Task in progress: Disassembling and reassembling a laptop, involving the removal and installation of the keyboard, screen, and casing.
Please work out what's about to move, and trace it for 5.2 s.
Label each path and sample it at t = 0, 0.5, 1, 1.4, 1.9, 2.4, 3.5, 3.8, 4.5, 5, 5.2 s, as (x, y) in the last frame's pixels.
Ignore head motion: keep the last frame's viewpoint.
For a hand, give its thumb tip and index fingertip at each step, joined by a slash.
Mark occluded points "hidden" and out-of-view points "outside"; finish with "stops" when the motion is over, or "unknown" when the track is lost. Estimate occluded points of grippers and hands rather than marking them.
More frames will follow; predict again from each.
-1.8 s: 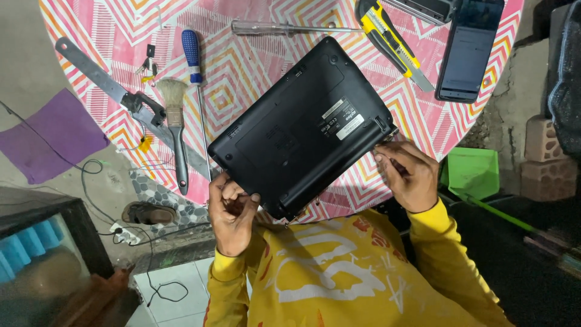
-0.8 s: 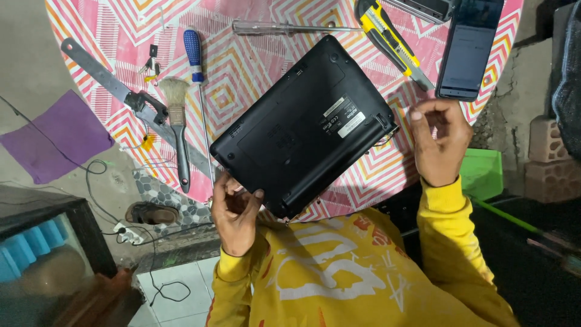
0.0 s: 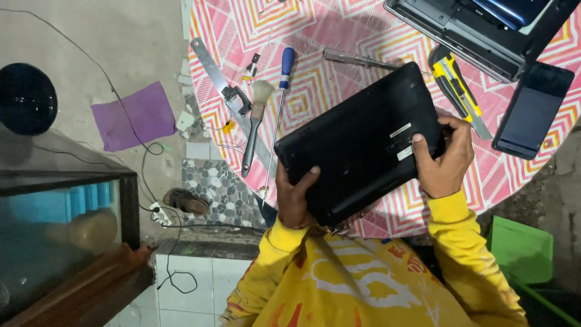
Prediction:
black laptop base with keyboard: (359, 144) (444, 163) (472, 171) (470, 170) (431, 166) (420, 160) (361, 166) stops
black laptop screen lid: hidden (407, 155) (422, 159) (419, 162) (338, 119) (353, 121) (334, 122) (328, 129) (329, 132) (322, 133) (320, 132)
long black laptop battery: (377, 191) hidden hidden hidden (370, 146) (374, 145) hidden hidden hidden hidden hidden
left hand: (318, 166)/(299, 148) (350, 249)/(369, 221) (404, 276)/(434, 233) (409, 277)/(431, 241) (315, 187)/(307, 148) (310, 178)/(313, 150) (303, 183)/(311, 157) (303, 178)/(311, 154) (306, 183)/(311, 154) (297, 179)/(307, 156) (297, 179)/(303, 154)
right hand: (418, 135)/(441, 122) (494, 167)/(483, 108) (488, 158)/(469, 132) (487, 155)/(462, 138) (485, 163)/(481, 150) (449, 163)/(493, 144) (372, 197)/(375, 186) (350, 192)/(342, 186) (336, 196)/(336, 196) (324, 208)/(330, 208) (322, 206)/(334, 213)

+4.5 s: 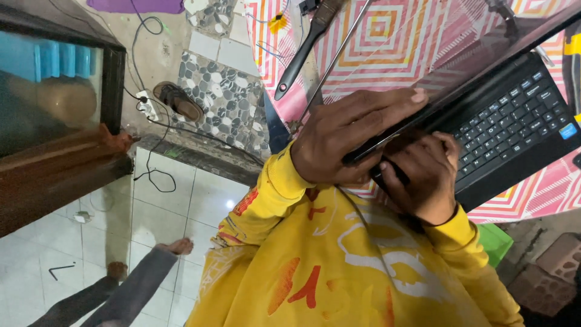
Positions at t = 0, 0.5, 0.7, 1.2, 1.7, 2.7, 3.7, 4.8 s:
black laptop screen lid: (463, 82) (459, 79) (458, 77) (485, 54) (491, 50) (499, 69) (508, 70) (511, 72)
left hand: (384, 141)/(418, 105) (383, 133)/(412, 106) (384, 134)/(410, 102) (383, 136)/(408, 98) (371, 133)/(408, 98) (390, 145)/(420, 110) (400, 146)/(422, 109) (401, 143)/(427, 111)
right hand: (386, 160)/(385, 160) (366, 169)/(370, 171) (366, 166)/(374, 178) (367, 168)/(370, 167) (497, 73)/(518, 47) (490, 63)/(513, 54) stops

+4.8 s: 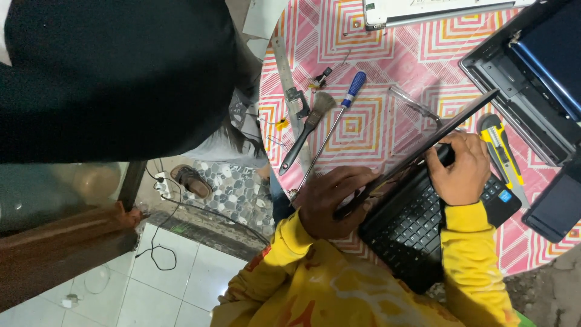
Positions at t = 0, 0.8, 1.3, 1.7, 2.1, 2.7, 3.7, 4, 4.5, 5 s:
black laptop base with keyboard: (428, 218) (428, 218) (428, 218) (428, 218) (428, 218) (428, 218) (448, 213) (454, 215) (453, 208) (446, 210)
left hand: (365, 198)/(376, 176) (365, 199)/(374, 177) (367, 200)/(374, 177) (366, 199)/(375, 174) (368, 199)/(377, 171) (365, 200)/(376, 177) (370, 204)/(381, 178) (372, 204)/(382, 177) (370, 216)/(382, 178) (359, 216)/(378, 172)
right hand: (433, 148)/(443, 140) (434, 148)/(444, 140) (433, 148)/(443, 141) (433, 148)/(442, 140) (452, 138)/(456, 135) (481, 258)/(485, 264) (433, 279)/(436, 276) (433, 284)/(439, 277) (434, 280)/(446, 283) (430, 274)/(437, 282)

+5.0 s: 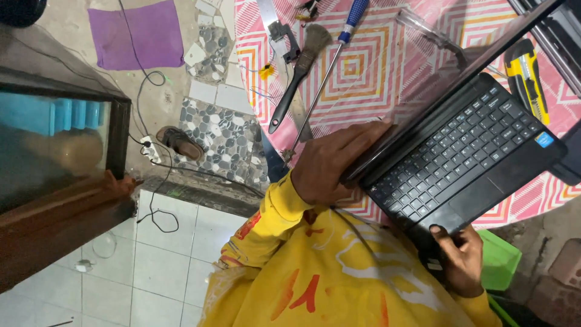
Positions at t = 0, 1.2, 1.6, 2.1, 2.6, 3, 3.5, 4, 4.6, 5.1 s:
black laptop base with keyboard: (463, 163) (474, 165) (479, 167) (484, 166) (488, 176) stops
black laptop screen lid: (445, 95) (416, 75) (413, 74) (423, 80) (416, 79) (381, 90) (392, 90) (393, 91) (429, 110) (423, 111)
left hand: (363, 179)/(387, 126) (363, 130)/(360, 108) (359, 133)/(354, 113) (367, 138)/(364, 121) (345, 141)/(353, 120) (310, 154)/(304, 127) (315, 147)/(310, 118) (307, 141)/(302, 105) (348, 157)/(356, 139) (345, 164)/(336, 166)
right hand: (436, 228)/(442, 235) (424, 225)/(439, 248) (428, 224)/(432, 236) (429, 222)/(443, 245) (464, 217)/(471, 228) (497, 111)/(498, 98) (504, 108)/(481, 125) (517, 120)/(491, 108) (511, 117)/(495, 126) (513, 109)/(500, 119)

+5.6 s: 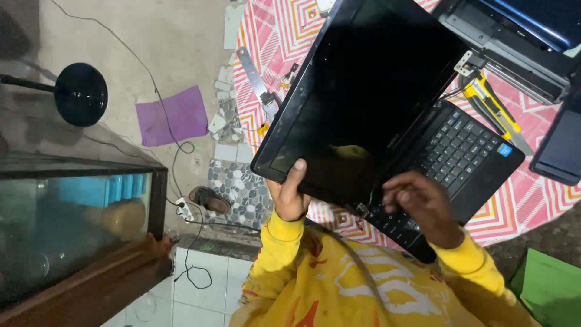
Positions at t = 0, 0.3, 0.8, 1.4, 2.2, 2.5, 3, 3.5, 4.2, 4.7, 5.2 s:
black laptop base with keyboard: (445, 173) (445, 173) (445, 173) (445, 173) (445, 173) (445, 173) (445, 173) (444, 167) (467, 131) (475, 121) (476, 94)
black laptop screen lid: (359, 100) (365, 95) (360, 90) (352, 33) outside outside (357, 13) (362, 28) stops
long black laptop battery: (408, 148) (408, 148) (408, 148) (408, 148) (408, 148) (408, 148) (408, 148) (402, 146) (397, 101) (457, 160) (437, 132)
left hand: (299, 163)/(289, 142) (300, 163)/(289, 142) (303, 161)/(291, 140) (267, 104)/(253, 82) (315, 6)/outside outside (303, 12)/outside (395, 133)/(391, 123) (404, 139)/(399, 131) (399, 148)/(423, 136) (391, 150)/(399, 113)
right hand: (400, 196)/(388, 184) (369, 220)/(368, 198) (356, 211)/(354, 200) (392, 202)/(387, 192) (488, 187)/(486, 189) (485, 188)/(484, 191) (499, 184)/(500, 188) (490, 178)/(510, 175) (532, 188)/(528, 179) (490, 177)/(494, 186) (404, 163)/(426, 171)

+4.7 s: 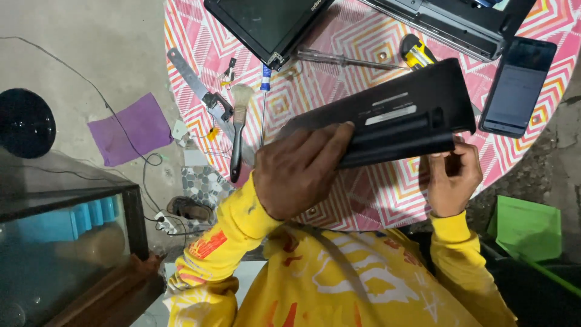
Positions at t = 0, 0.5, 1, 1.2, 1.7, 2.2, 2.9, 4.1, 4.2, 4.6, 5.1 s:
black laptop base with keyboard: (381, 114) (372, 87) (349, 140) (360, 150) (349, 136) (347, 134) (347, 131) (348, 140) stops
long black laptop battery: (386, 148) (360, 124) (356, 177) (361, 192) (355, 178) (348, 173) (348, 170) (349, 183) (349, 185) (353, 191) (353, 203)
left hand: (329, 144)/(351, 127) (312, 153)/(316, 110) (348, 176)/(356, 148) (365, 190)/(376, 173) (359, 181)/(364, 164) (292, 175)/(288, 169) (302, 178)/(297, 168) (306, 195)/(298, 181) (306, 199)/(298, 183) (311, 208)/(304, 185) (317, 214)/(309, 189)
right hand: (439, 147)/(445, 155) (356, 148)/(378, 152) (423, 119)/(419, 129) (471, 144)/(455, 152) (423, 169)/(429, 160) (412, 169)/(417, 161) (395, 180)/(406, 164) (385, 195)/(404, 170) (382, 195)/(403, 171) (383, 202)/(396, 174) (389, 218)/(395, 191)

